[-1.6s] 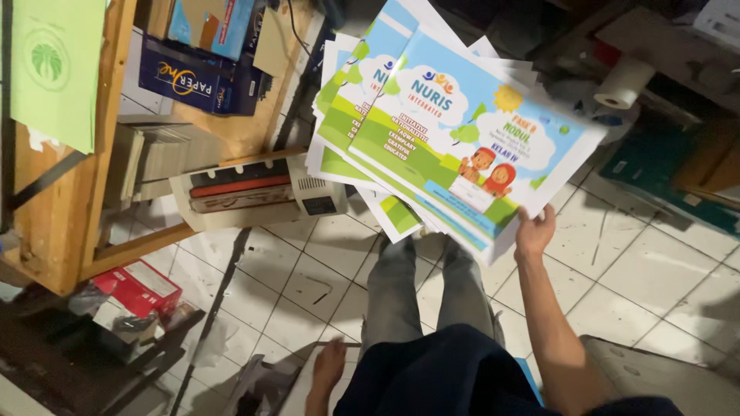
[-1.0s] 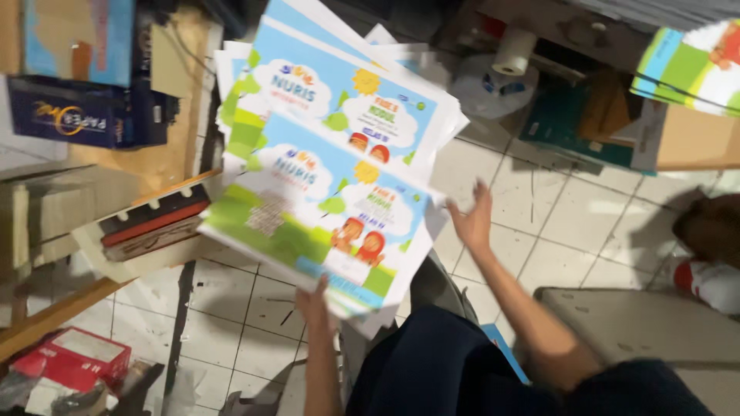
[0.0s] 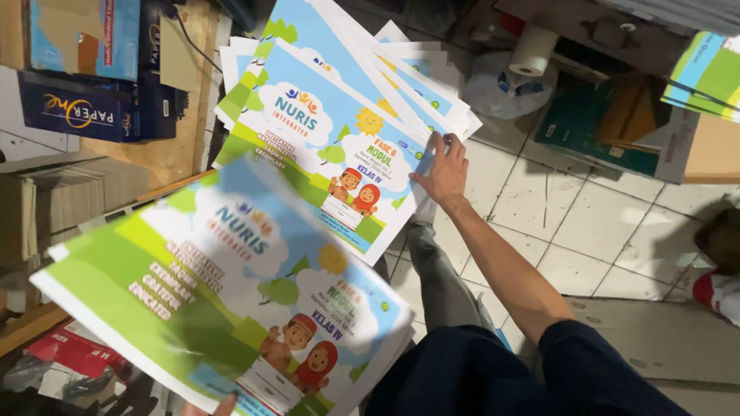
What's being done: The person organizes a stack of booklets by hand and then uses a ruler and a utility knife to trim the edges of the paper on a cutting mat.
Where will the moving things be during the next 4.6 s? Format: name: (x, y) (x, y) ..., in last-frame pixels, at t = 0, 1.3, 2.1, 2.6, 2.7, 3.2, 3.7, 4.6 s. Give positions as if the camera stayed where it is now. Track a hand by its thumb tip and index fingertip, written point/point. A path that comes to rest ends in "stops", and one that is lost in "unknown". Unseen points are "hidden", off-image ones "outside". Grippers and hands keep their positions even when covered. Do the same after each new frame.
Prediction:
stack of colorful NURIS cover sheets with white margins: (231, 295) (347, 199) (433, 168) (458, 170) (461, 176) (553, 138) hidden hidden
left hand: (235, 368)/(227, 347) (320, 253)/(319, 243) (357, 171)/(360, 160) (386, 166)/(391, 153) (389, 167)/(395, 150) (454, 164)/(455, 149) (735, 161)/outside outside
right hand: (412, 177)/(440, 132) (425, 228)/(427, 218) (475, 225)/(486, 215) (509, 240)/(529, 227) (508, 246)/(529, 231) (602, 217)/(618, 202) unknown

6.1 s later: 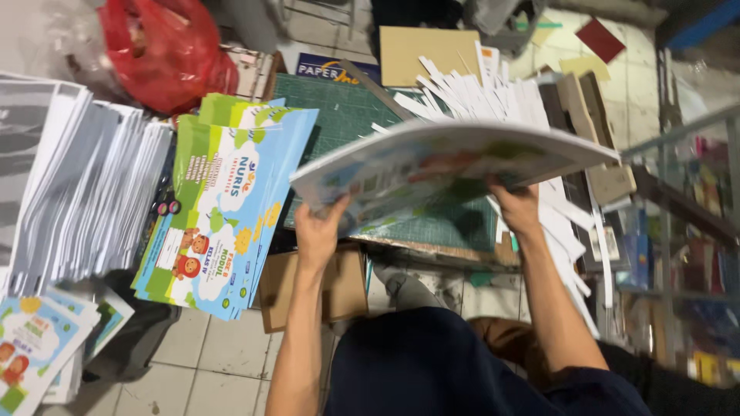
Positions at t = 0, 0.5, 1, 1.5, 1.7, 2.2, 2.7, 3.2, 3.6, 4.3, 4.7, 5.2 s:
stack of colorful NURIS cover sheets with white margins: (445, 168) (390, 100) (451, 112) (403, 137) (409, 143) (396, 181) (395, 169) (424, 157) (437, 154) (432, 142) (437, 137) (468, 146)
left hand: (350, 197)/(342, 183) (340, 144)/(330, 132) (330, 171)/(324, 165) (327, 199)/(326, 197) (329, 205)/(321, 200) (310, 203)/(285, 193) (314, 202)/(287, 187) (330, 193)/(315, 181) (329, 191)/(313, 177) (348, 185)/(343, 180) (355, 175)/(352, 178) (346, 204)/(342, 203)
right hand: (487, 178)/(492, 171) (557, 143)/(562, 113) (489, 177)/(492, 158) (454, 167)/(455, 165) (456, 162)/(459, 157) (494, 159)/(487, 144) (478, 163)/(479, 156) (482, 174)/(484, 174) (484, 164)/(485, 165) (488, 174)/(486, 178) (499, 172)/(493, 179) (499, 185)/(492, 189)

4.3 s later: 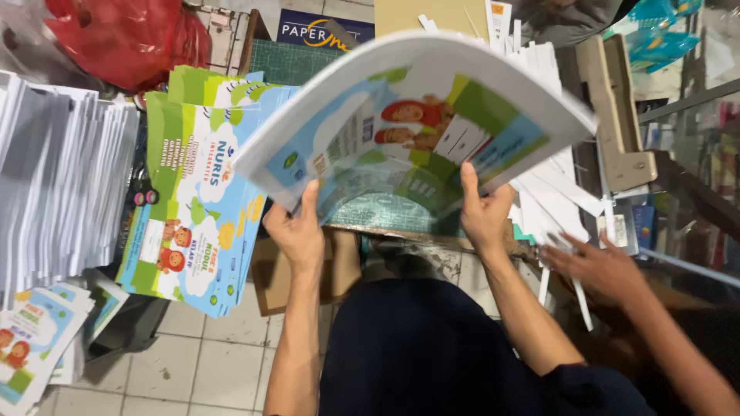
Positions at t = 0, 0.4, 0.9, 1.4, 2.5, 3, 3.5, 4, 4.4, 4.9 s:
stack of colorful NURIS cover sheets with white margins: (405, 127) (410, 120) (444, 130) (371, 189) (345, 182) (345, 188) (352, 180) (335, 156) (343, 165) (384, 151)
left hand: (313, 178)/(307, 171) (321, 166)/(318, 168) (312, 198)/(309, 196) (276, 229)/(255, 207) (276, 221)/(252, 207) (276, 221)/(259, 212) (276, 215)/(256, 204) (272, 204)/(254, 195) (273, 213)/(257, 204) (278, 157)/(260, 132)
right hand: (466, 161)/(464, 164) (477, 158)/(471, 164) (477, 172)/(471, 175) (471, 180)/(473, 162) (462, 180)/(460, 175) (460, 180)/(458, 175) (453, 171)/(455, 169) (458, 165)/(454, 170) (451, 170)/(449, 169) (456, 195)/(453, 184)

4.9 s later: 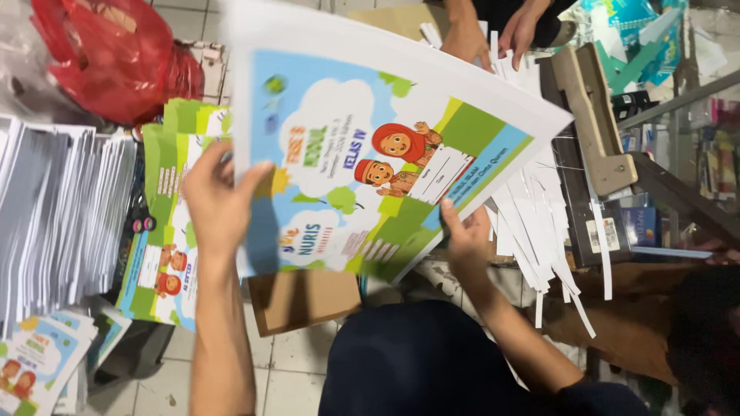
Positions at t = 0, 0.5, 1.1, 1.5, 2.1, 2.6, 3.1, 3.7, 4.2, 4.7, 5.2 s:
stack of colorful NURIS cover sheets with white margins: (370, 162) (328, 241) (331, 243) (324, 237) (326, 234) (315, 233) (317, 229) (319, 232) (318, 235) (311, 242) (310, 248)
left hand: (266, 170)/(248, 146) (308, 182)/(304, 165) (298, 192)/(293, 175) (299, 192)/(294, 175) (298, 189)/(288, 173) (354, 182)/(350, 173) (358, 182)/(353, 169) (360, 185)/(353, 171) (355, 189)/(348, 173) (350, 188)/(343, 175) (339, 193)/(327, 183)
right hand: (445, 204)/(443, 193) (395, 259)/(389, 258) (416, 261)/(420, 250) (395, 248)/(388, 230) (393, 244)/(388, 229) (394, 241)/(387, 227) (391, 238)/(383, 222) (391, 236)/(385, 224) (392, 241)/(383, 227) (386, 249)/(380, 235) (249, 215)/(251, 214)

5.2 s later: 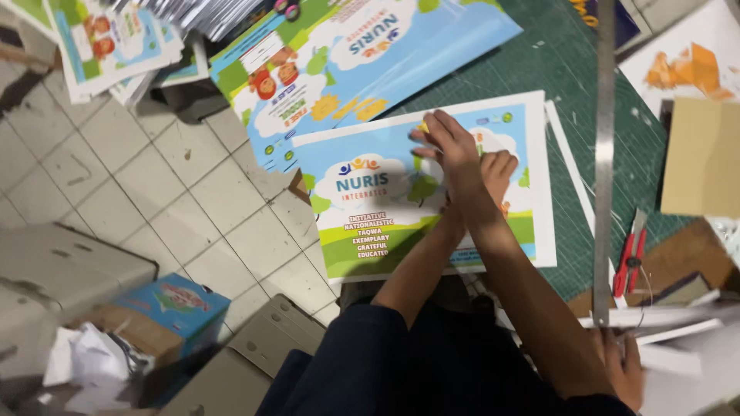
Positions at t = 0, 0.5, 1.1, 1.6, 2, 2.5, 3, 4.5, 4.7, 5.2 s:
stack of colorful NURIS cover sheets with white margins: (428, 191) (423, 190) (424, 188) (435, 185) (442, 185) (446, 184) (438, 176) (465, 188) stops
long steel ruler: (605, 156) (605, 156) (605, 156) (605, 156) (593, 156) (574, 159) (518, 142) (520, 152) stops
left hand: (505, 180)/(508, 162) (494, 170)/(501, 157) (499, 207)/(504, 166) (508, 173)/(515, 159) (510, 173)/(518, 159) (511, 177)/(519, 162) (516, 179)/(510, 147) (533, 182)/(542, 143) stops
right hand: (432, 122)/(428, 117) (367, 101)/(359, 114) (371, 104)/(360, 104) (589, 261)/(617, 255) (577, 270)/(595, 270) (560, 263)/(575, 259) (525, 267)/(553, 252) (528, 289)/(548, 280) stops

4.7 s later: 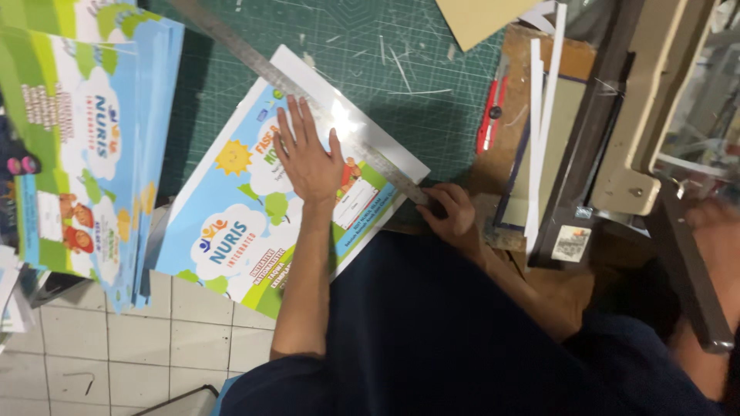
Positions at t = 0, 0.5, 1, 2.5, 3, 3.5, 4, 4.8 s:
stack of colorful NURIS cover sheets with white margins: (283, 191) (284, 192) (288, 193) (278, 192) (266, 204) (259, 219) (257, 223) (256, 226)
long steel ruler: (312, 106) (312, 105) (308, 104) (296, 100) (301, 115) (299, 118) (300, 125) (304, 120)
red utility knife: (491, 109) (491, 109) (491, 109) (491, 109) (483, 112) (493, 96) (317, 108) (296, 110)
left hand: (333, 132)/(302, 100) (333, 133)/(301, 100) (333, 131)/(301, 99) (358, 160)/(286, 99) (354, 160)/(280, 104) (326, 156)/(283, 122) (319, 142)/(285, 119) (311, 140)/(282, 116)
right hand: (421, 208)/(427, 190) (419, 208)/(427, 191) (420, 209)/(421, 189) (417, 205)/(415, 186) (465, 143)/(493, 124) (470, 127)/(486, 112) (311, 131)/(311, 102) (294, 137)/(294, 118)

